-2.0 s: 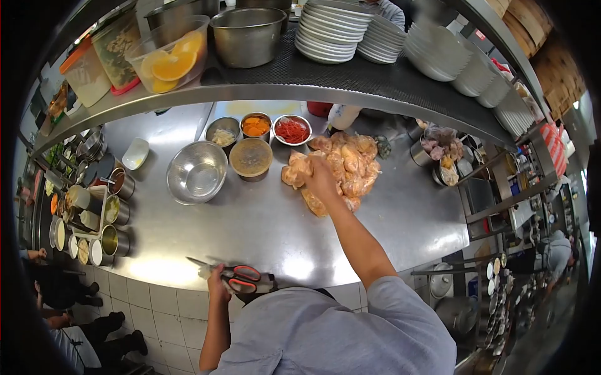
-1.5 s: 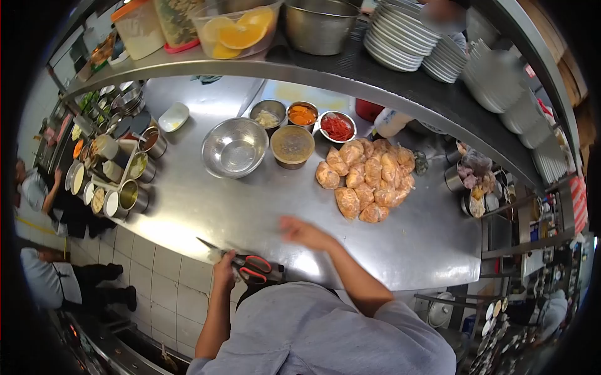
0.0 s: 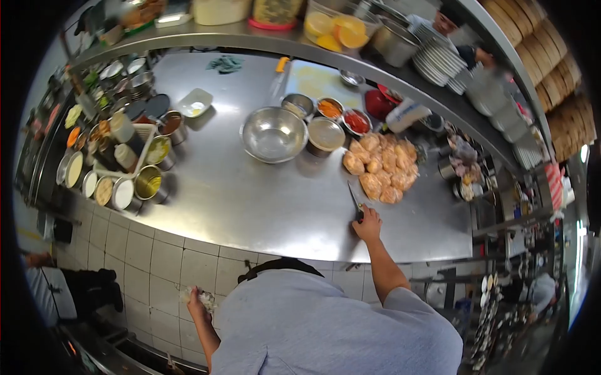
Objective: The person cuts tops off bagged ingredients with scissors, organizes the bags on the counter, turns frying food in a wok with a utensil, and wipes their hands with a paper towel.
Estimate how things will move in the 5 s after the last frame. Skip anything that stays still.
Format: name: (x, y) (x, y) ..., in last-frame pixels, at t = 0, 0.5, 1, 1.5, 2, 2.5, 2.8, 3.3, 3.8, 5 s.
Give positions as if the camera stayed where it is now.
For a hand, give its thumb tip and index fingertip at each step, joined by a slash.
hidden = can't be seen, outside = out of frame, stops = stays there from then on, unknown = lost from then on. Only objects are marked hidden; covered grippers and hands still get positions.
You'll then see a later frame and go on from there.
red-and-black handled scissors: (358, 208) (382, 215) (376, 230) (368, 248) (358, 269) (358, 269) (358, 269) hidden hidden hidden
bunch of plastic bag scraps: (199, 299) (206, 275) (155, 310) (156, 362) (133, 349) (139, 351) (160, 368) outside outside (216, 372)
left hand: (193, 286)/(197, 286) (197, 256)/(202, 262) (149, 299)/(153, 300) (146, 360)/(150, 358) (124, 348)/(128, 346) (129, 350)/(134, 348) (152, 370)/(156, 367) outside outside (206, 373)/(210, 368)
right hand: (356, 222)/(365, 205) (389, 219)/(393, 207) (177, 246)/(168, 238) (131, 293)/(131, 292) (106, 274)/(107, 275) (120, 279)/(120, 276) (89, 329)/(94, 328) unknown

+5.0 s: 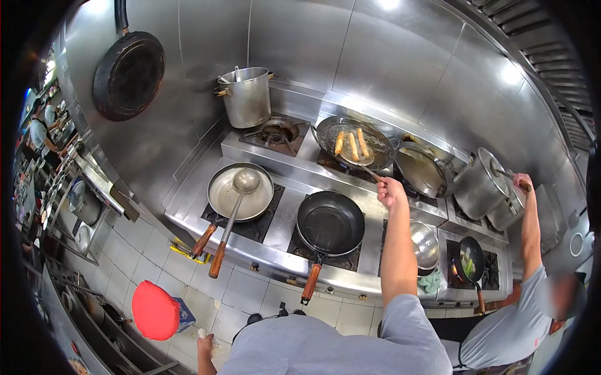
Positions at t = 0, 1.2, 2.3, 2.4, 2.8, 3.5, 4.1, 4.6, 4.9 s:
bunch of plastic bag scraps: (202, 334) (200, 335) (209, 304) (220, 300) (277, 310) (386, 331) (483, 354) (491, 352) (491, 345)
left hand: (213, 335)/(210, 336) (210, 335)/(208, 335) (217, 307)/(212, 309) (226, 301)/(222, 302) (288, 315)/(284, 313) (400, 331)/(392, 333) (488, 356)/(485, 357) (494, 354)/(493, 355) (494, 347)/(492, 347)
right hand: (381, 178)/(382, 180) (364, 170)/(362, 172) (319, 344)/(317, 346) (313, 352)/(313, 354) (345, 341)/(343, 340) (408, 359)/(405, 360) outside outside outside

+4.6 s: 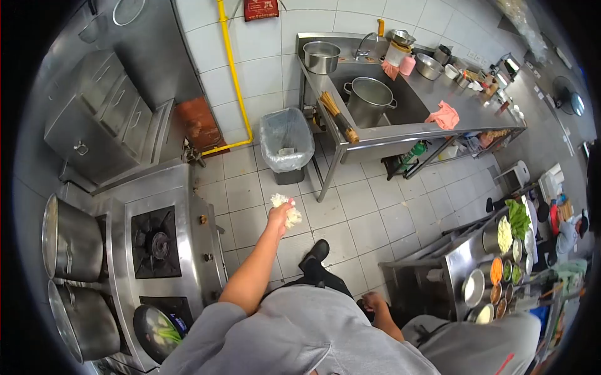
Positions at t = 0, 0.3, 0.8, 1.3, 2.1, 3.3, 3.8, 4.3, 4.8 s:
bunch of plastic bag scraps: (286, 210) (270, 192) (283, 135) (296, 133) hidden hidden hidden hidden hidden
left hand: (291, 205)/(292, 201) (275, 182)/(275, 186) (285, 129)/(288, 132) (291, 120)/(287, 124) (332, 209)/(338, 209) (339, 374)/(336, 372) outside outside outside
right hand: (360, 297)/(361, 299) (372, 250)/(373, 255) (375, 211)/(375, 214) (341, 248)/(340, 255) (316, 325)/(312, 325) outside outside outside outside

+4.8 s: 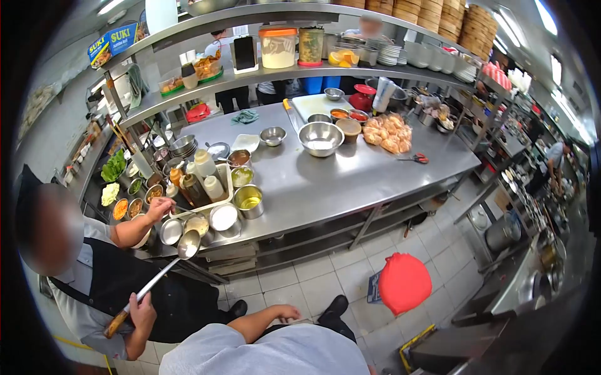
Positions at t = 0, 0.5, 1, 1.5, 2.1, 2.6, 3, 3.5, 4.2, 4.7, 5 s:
white paper towel: hidden hidden hidden hidden hidden hidden hidden hidden (390, 71) (484, 119) (476, 114)
left hand: (300, 319)/(301, 317) (307, 265)/(308, 266) (304, 260)/(303, 261) (303, 273)/(303, 276) (319, 274)/(321, 276) (320, 271)/(319, 273) (319, 269)/(318, 271) (316, 270)/(316, 271) (362, 135)/(361, 129) (436, 93)/(443, 96) (443, 94)/(449, 96)
right hand: (352, 360)/(354, 360) (416, 193)/(414, 183) (361, 45)/(357, 42) (328, 35)/(324, 33) (319, 37)/(318, 39) (317, 37)/(314, 37) (319, 37)/(316, 36) (322, 36)/(317, 34) (404, 64)/(391, 59) (462, 159)/(460, 159) (465, 124)/(464, 124)

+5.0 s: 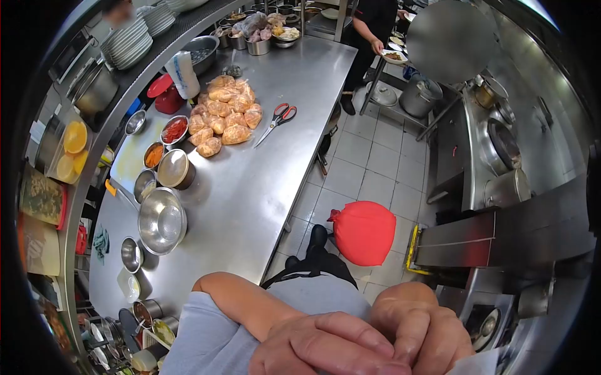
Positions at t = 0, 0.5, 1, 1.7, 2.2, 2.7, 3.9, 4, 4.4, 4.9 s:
white paper towel: (476, 364) (445, 349) (460, 323) (449, 361) (500, 353) (427, 266) outside outside outside (439, 369)
left hand: outside outside outside/(376, 371) (499, 348)/(499, 357) (507, 370)/(515, 364) (406, 273)/(413, 252) outside outside outside outside
right hand: outside (399, 368)/outside (442, 334)/(442, 349) (484, 363)/(483, 369) (507, 363)/(496, 362) (452, 284)/(461, 284) outside outside outside unknown

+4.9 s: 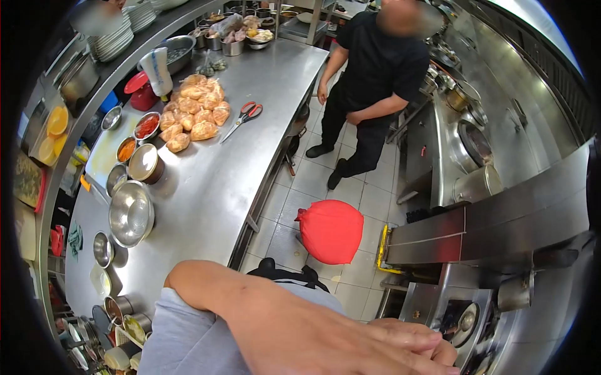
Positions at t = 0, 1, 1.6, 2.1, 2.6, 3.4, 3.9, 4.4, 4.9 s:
white paper towel: (389, 346) (377, 304) (397, 280) (408, 265) (355, 242) (370, 235) (375, 233) (389, 248) (351, 217)
left hand: outside (357, 327)/(392, 303) unknown
right hand: outside (405, 315)/(419, 284) unknown

